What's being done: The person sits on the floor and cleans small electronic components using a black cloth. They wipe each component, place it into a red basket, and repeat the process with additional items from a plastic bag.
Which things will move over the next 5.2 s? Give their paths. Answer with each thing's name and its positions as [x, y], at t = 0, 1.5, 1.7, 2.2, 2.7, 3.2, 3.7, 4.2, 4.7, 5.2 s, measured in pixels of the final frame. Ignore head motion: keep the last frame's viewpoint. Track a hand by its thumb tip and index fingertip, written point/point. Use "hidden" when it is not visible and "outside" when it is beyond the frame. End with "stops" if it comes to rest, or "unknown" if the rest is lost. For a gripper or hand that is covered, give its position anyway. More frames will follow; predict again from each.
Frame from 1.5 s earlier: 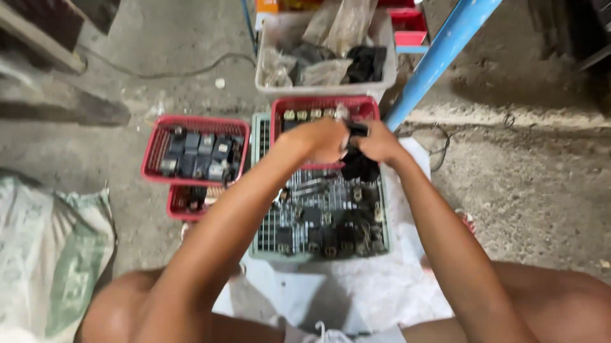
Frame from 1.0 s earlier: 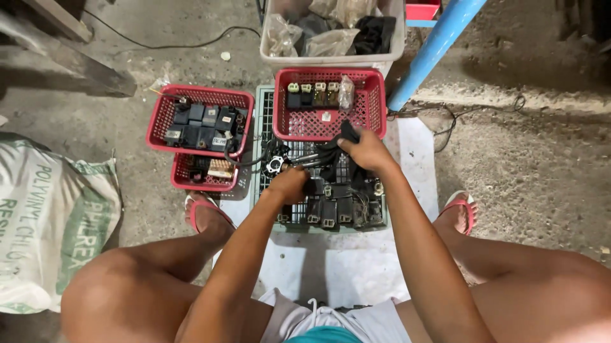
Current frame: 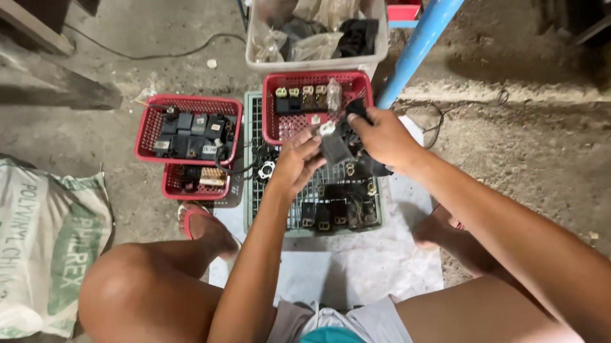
black cloth: [363, 138] [346, 146] [354, 122] [437, 66] [453, 35] [381, 108] [399, 119] [371, 101] [395, 101] [404, 98]
black module with white connector: [333, 143] [309, 180] [332, 148] [410, 89] [386, 51] [354, 57] [382, 83] [362, 70] [384, 64] [397, 60]
left hand: [320, 136]/[319, 126] [309, 206]/[312, 193] [321, 176]/[336, 157] [371, 130]/[377, 69] [355, 79]/[349, 28] [311, 62]/[341, 25] [335, 82]/[369, 54] [320, 75]/[355, 44] [350, 89]/[363, 44] [374, 98]/[364, 47]
right hand: [349, 121]/[347, 135] [354, 136]/[368, 149] [364, 116]/[372, 132] [452, 59]/[407, 67] [492, 40]/[481, 6] [380, 138]/[360, 102] [385, 108]/[402, 69] [393, 136]/[369, 100] [393, 116]/[406, 75] [405, 112]/[402, 79]

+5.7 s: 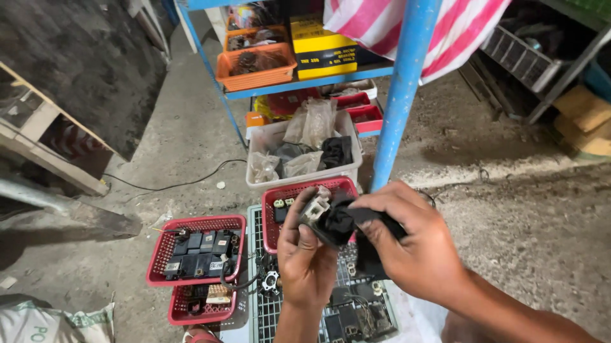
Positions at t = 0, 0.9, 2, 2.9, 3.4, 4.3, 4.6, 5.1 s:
black cloth: [363, 227] [381, 226] [368, 238] [323, 279] [357, 285] [345, 265] [343, 270] [347, 259]
black module with white connector: [325, 217] [329, 227] [325, 231] [285, 216] [340, 225] [339, 236] [340, 240] [338, 232]
left hand: [304, 226]/[312, 187] [324, 234]/[320, 191] [325, 227]/[328, 201] [269, 218]/[267, 180] [347, 246]/[341, 194] [339, 244]/[340, 211] [353, 252]/[342, 215] [341, 245]/[345, 206]
right hand: [366, 224]/[355, 212] [377, 232]/[381, 215] [369, 244]/[374, 229] [371, 329]/[358, 332] [360, 236]/[361, 224] [363, 260]/[339, 225] [369, 260]/[341, 228] [357, 244]/[343, 221]

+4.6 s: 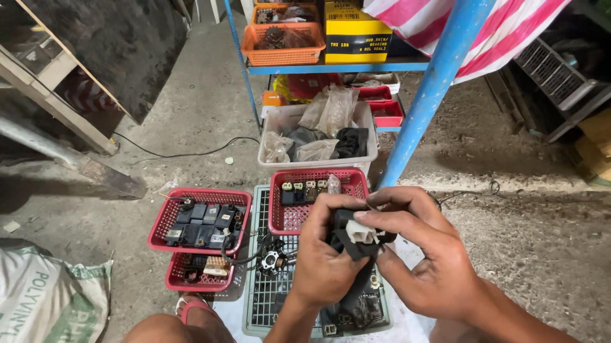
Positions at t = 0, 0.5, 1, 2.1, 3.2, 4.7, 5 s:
black cloth: [358, 262] [363, 252] [369, 259] [360, 249] [349, 253] [378, 270] [389, 274]
black module with white connector: [357, 232] [356, 223] [352, 219] [355, 218] [338, 201] [348, 214] [356, 224]
left hand: [369, 246]/[363, 206] [357, 237]/[367, 198] [348, 233]/[361, 193] [363, 225]/[355, 179] [331, 240]/[341, 175] [350, 241]/[354, 189] [354, 242]/[365, 192]
right hand: [384, 256]/[362, 220] [376, 238]/[362, 213] [372, 236]/[360, 205] [367, 232]/[365, 202] [358, 237]/[360, 186] [375, 238]/[373, 236] [383, 238]/[378, 229]

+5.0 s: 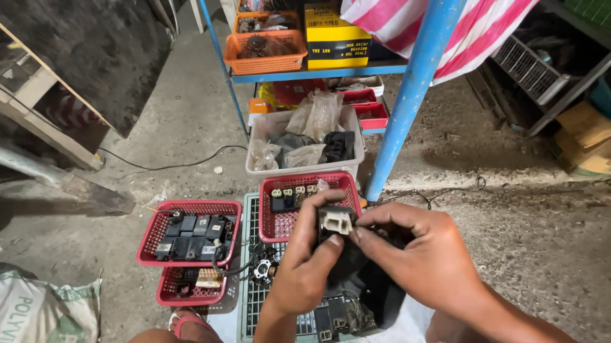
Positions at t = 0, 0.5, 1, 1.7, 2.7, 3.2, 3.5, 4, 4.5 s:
black cloth: [370, 274] [391, 258] [406, 223] [372, 253] [393, 213] [335, 205] [315, 186] [317, 249] [340, 278]
black module with white connector: [336, 227] [357, 247] [359, 253] [350, 247] [360, 159] [307, 159] [278, 168] [301, 190] [289, 217]
left hand: [335, 245]/[344, 195] [353, 267]/[365, 218] [353, 281]/[373, 225] [335, 240]/[346, 189] [339, 154]/[362, 97] [267, 156]/[311, 126] [254, 169]/[281, 141] [282, 183]/[307, 161] [261, 184]/[292, 181]
right hand: [364, 239]/[358, 230] [378, 218]/[382, 222] [430, 179]/[428, 180] [359, 279]/[344, 233] [417, 197]/[422, 182] [315, 222]/[315, 188] [313, 217]/[302, 200] [325, 230]/[312, 221] [350, 274]/[348, 263]

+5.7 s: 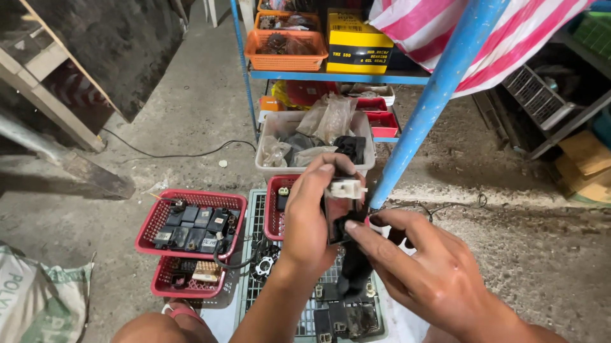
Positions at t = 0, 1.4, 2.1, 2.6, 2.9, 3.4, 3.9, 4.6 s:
black cloth: [355, 259] [385, 249] [405, 252] [402, 272] [430, 230] [431, 199] [444, 197] [430, 221]
black module with white connector: [344, 206] [376, 203] [408, 208] [418, 213] [401, 212] [411, 224] [385, 206] [400, 206]
left hand: [328, 170]/[350, 168] [355, 168]/[384, 165] [393, 205]/[409, 174] [425, 248]/[422, 172] [399, 230]/[410, 180] [426, 254]/[402, 198] [404, 218]/[389, 173] [433, 226]/[398, 174]
right hand: [376, 251]/[354, 226] [393, 229]/[393, 204] [409, 236]/[417, 226] [420, 245]/[435, 228] [401, 253]/[418, 223] [387, 252]/[415, 227] [425, 242]/[416, 218] [441, 223]/[440, 211]

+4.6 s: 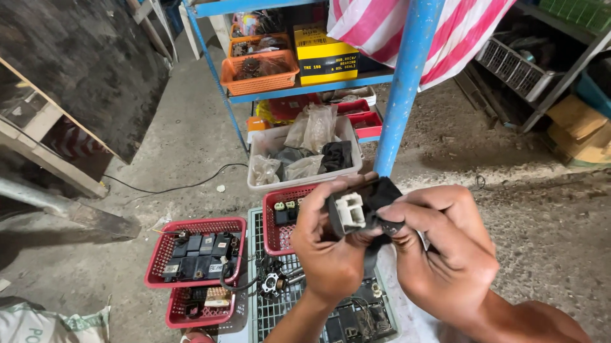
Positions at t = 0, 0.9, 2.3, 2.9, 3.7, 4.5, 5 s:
black cloth: [382, 221] [374, 253] [389, 269] [378, 275] [379, 276] [396, 262] [366, 261]
black module with white connector: [351, 212] [360, 205] [364, 213] [364, 209] [364, 211] [355, 207] [354, 210]
left hand: [385, 225]/[345, 183] [359, 225]/[350, 164] [371, 228]/[363, 182] [366, 228]/[352, 173] [367, 234]/[348, 178] [358, 229]/[348, 171] [363, 225]/[348, 174]
right hand: [394, 222]/[388, 211] [378, 228]/[373, 206] [395, 238]/[379, 220] [384, 247]/[372, 228] [379, 245]/[378, 230] [400, 234]/[390, 214] [378, 233]/[377, 218]

